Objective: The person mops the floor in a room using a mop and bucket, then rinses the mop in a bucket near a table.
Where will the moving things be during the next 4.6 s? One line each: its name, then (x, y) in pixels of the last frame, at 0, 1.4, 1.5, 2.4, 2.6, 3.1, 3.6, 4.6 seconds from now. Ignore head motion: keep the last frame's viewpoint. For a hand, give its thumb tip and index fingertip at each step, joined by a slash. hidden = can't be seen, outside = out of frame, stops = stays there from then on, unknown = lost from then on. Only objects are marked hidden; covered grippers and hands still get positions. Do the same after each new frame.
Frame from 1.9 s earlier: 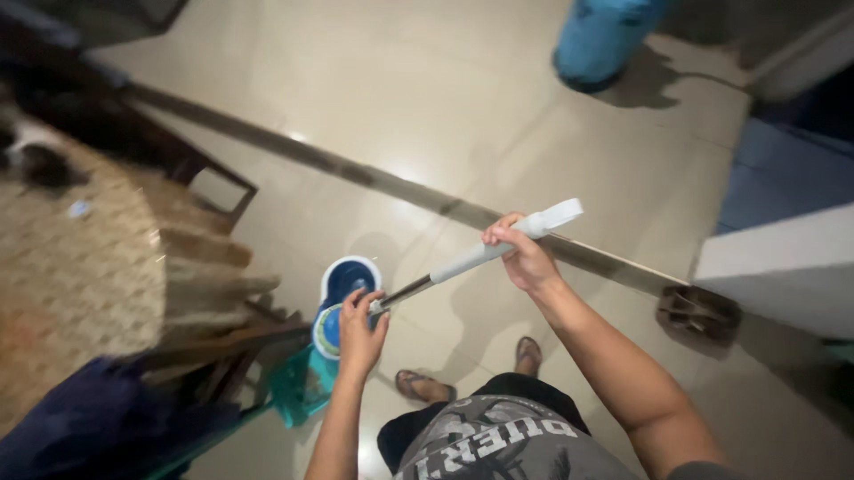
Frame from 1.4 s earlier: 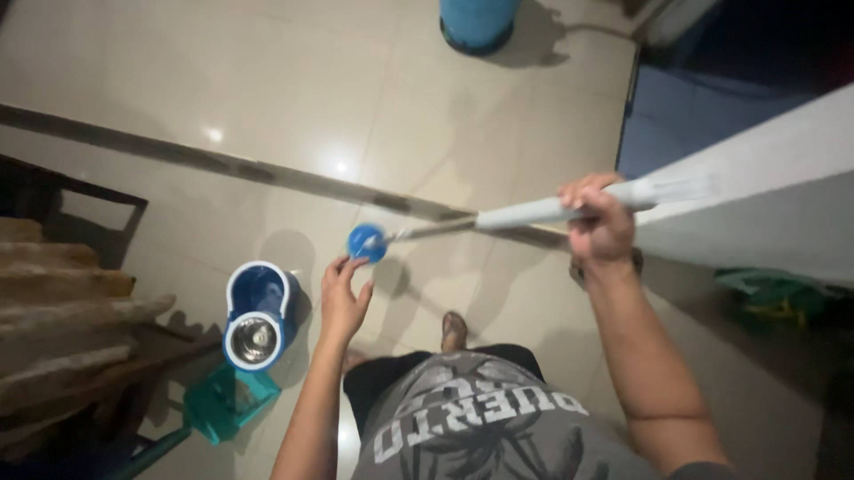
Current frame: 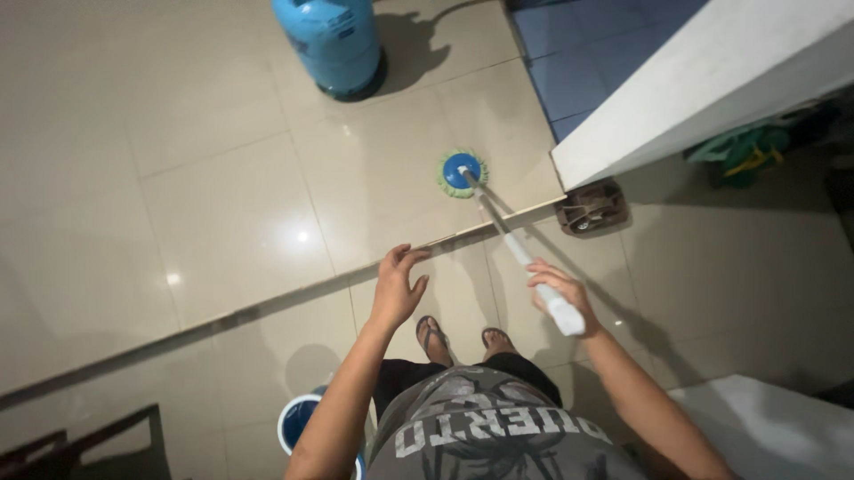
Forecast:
spin mop with blue head and white handle: (510, 240) (521, 1) outside (571, 147) (572, 149) (588, 179) (573, 186) (536, 11)
left hand: (426, 279)/(425, 254) (474, 186)/(464, 166) (474, 191)/(462, 170) (485, 229)/(482, 205) (484, 237)/(483, 212) (489, 248)/(489, 223) (503, 235)/(506, 209) (495, 147)/(486, 125)
right hand: (534, 294)/(530, 282) (542, 37)/(537, 23) (538, 32)/(533, 19) (593, 204)/(591, 181) (586, 196)/(587, 171) (631, 244)/(619, 218) (613, 247)/(608, 227) (560, 57)/(561, 38)

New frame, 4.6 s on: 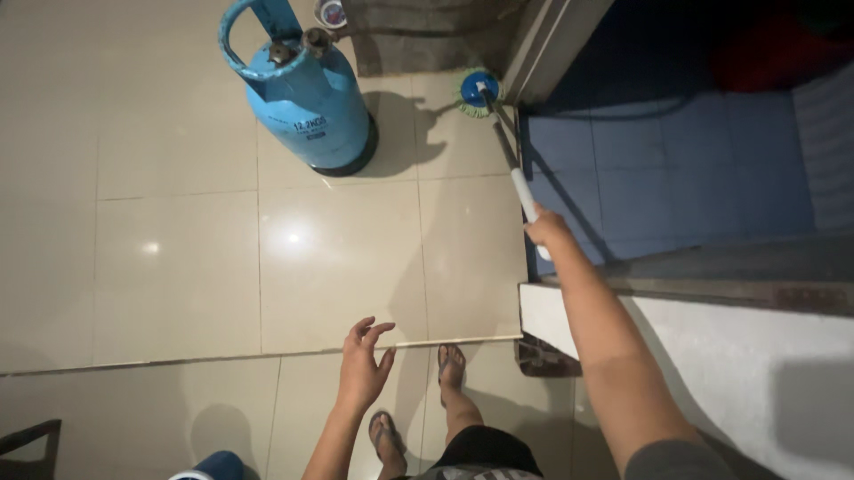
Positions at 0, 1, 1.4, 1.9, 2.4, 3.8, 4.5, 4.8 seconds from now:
spin mop with blue head and white handle: (514, 167) (503, 162) (520, 209) (539, 289) (533, 226) (540, 438) (537, 392) outside
left hand: (393, 350)/(390, 325) (387, 346)/(381, 321) (401, 357)/(398, 331) (413, 367)/(416, 341) (403, 384)/(403, 358) outside outside outside
right hand: (526, 223)/(536, 199) (530, 222)/(532, 200) (544, 286)/(552, 261) (562, 370)/(572, 343) (549, 300)/(558, 263) outside outside/(568, 449) outside

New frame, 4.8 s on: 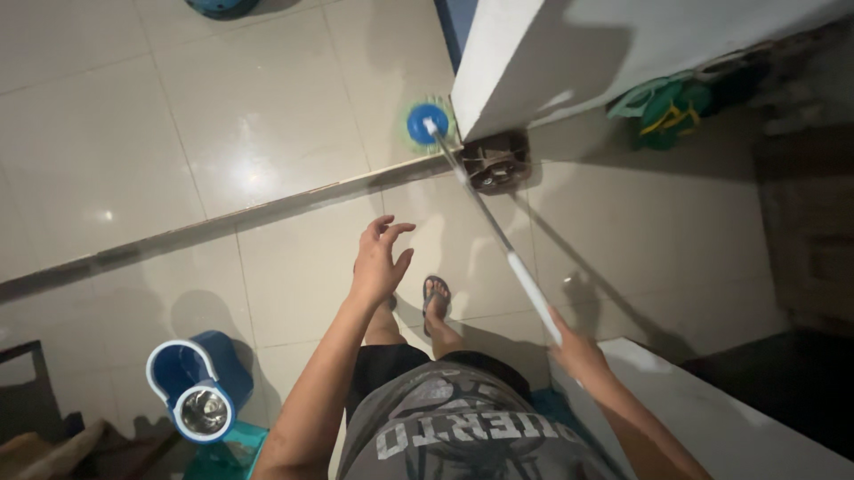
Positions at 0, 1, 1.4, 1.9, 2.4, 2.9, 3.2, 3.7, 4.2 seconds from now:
spin mop with blue head and white handle: (504, 243) (474, 227) (429, 153) (420, 199) (425, 274) (458, 264) (495, 271) (431, 288) (376, 241)
left hand: (409, 255)/(410, 229) (383, 263)/(378, 236) (362, 284)/(353, 259) (347, 307)/(339, 284) (321, 365)/(315, 343) (335, 366)/(329, 343) (340, 365)/(337, 341) (329, 372)/(324, 348) (289, 390)/(280, 368)
right hand: (557, 349)/(554, 306) (533, 313)/(519, 274) (483, 223)/(474, 184) (463, 270)/(461, 240) (464, 346)/(461, 315) (504, 333)/(503, 309) (530, 350)/(535, 326) (474, 366)/(484, 332) (414, 311)/(419, 279)

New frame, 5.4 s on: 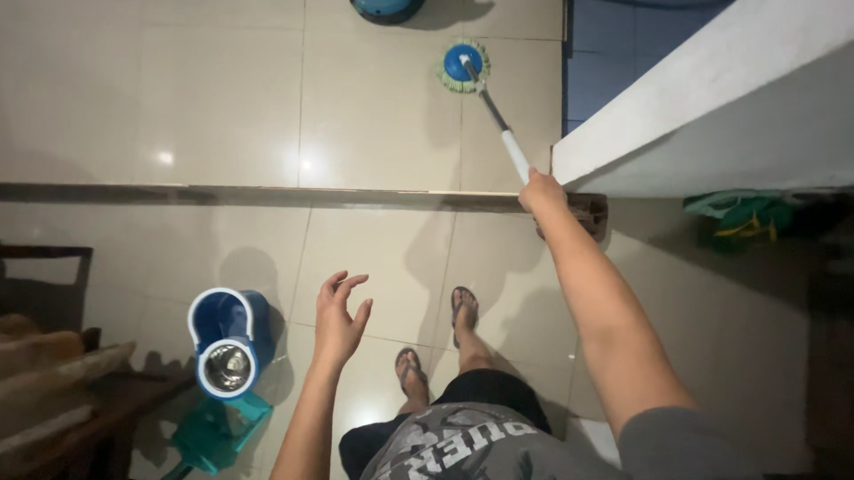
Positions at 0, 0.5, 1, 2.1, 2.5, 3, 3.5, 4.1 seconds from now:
spin mop with blue head and white handle: (504, 129) (546, 222) (529, 91) (543, 307) (536, 266) (575, 304) (579, 176) (589, 163)
left hand: (369, 303)/(364, 279) (436, 260)/(436, 235) (415, 274)/(409, 250) (427, 353)/(431, 329) (414, 369)/(418, 345) (436, 349)/(441, 324) (471, 274)/(472, 249) (518, 220)/(519, 196)
right hand: (532, 193)/(534, 178) (587, 317)/(591, 287) (558, 150)/(556, 128) (575, 403)/(579, 371) (562, 345)/(564, 319) (599, 394)/(606, 365) (609, 252)/(607, 226) (619, 247)/(621, 215)

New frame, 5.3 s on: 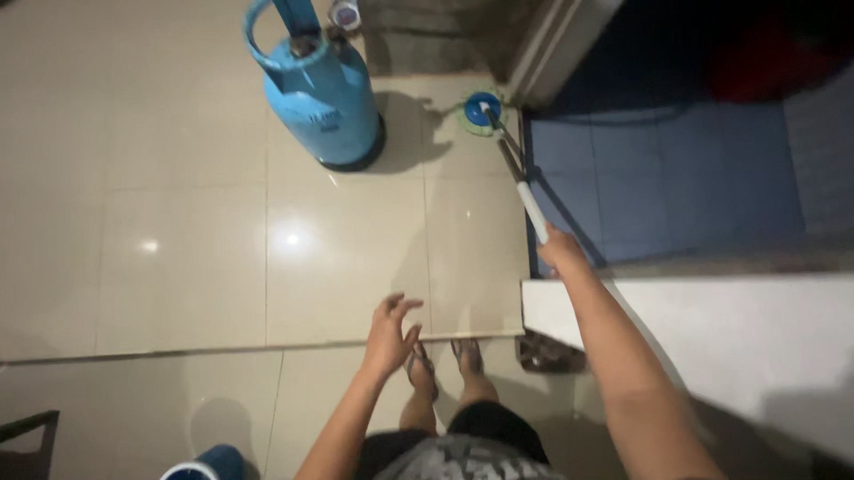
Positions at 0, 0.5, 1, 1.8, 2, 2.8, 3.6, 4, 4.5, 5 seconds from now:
spin mop with blue head and white handle: (520, 183) (507, 206) (481, 159) (447, 164) (457, 203) (448, 172) (457, 353) (438, 267) (473, 351) (461, 255)
left hand: (418, 326)/(417, 301) (419, 310)/(415, 285) (411, 311)/(406, 286) (403, 317)/(398, 293) (402, 319)/(395, 295) (383, 378)/(369, 356) (338, 456)/(333, 432) (331, 479)/(325, 454) (335, 463)/(329, 438) (351, 407)/(346, 382)
right hand: (542, 244)/(547, 218) (545, 286)/(535, 247) (523, 230)/(515, 198) (488, 219)/(479, 199) (502, 261)/(495, 241) (484, 220)/(482, 196) (498, 444)/(499, 412) (470, 325)/(469, 302) (510, 442)/(513, 407) (497, 320)/(496, 293)

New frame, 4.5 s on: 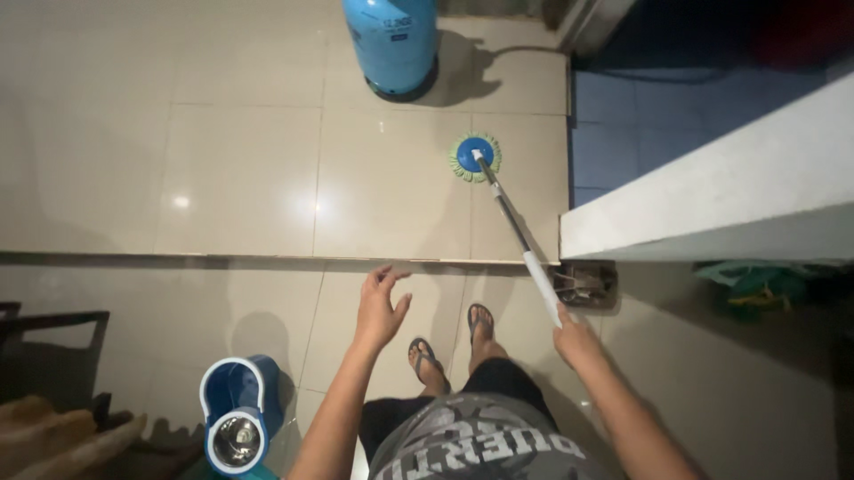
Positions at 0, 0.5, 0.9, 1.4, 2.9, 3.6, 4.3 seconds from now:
spin mop with blue head and white handle: (523, 245) (520, 150) (510, 73) (574, 74) (581, 74) (536, 231) (510, 207)
left hand: (409, 298)/(405, 274) (426, 250)/(423, 226) (442, 213)/(438, 190) (475, 164)/(474, 142) (466, 190)/(463, 168) (421, 265)/(424, 240) (397, 298)/(394, 273)
right hand: (556, 326)/(559, 298) (552, 210)/(550, 190) (540, 126)/(538, 109) (608, 124)/(609, 109) (596, 131)/(601, 113) (561, 311)/(568, 284) (542, 271)/(543, 245)

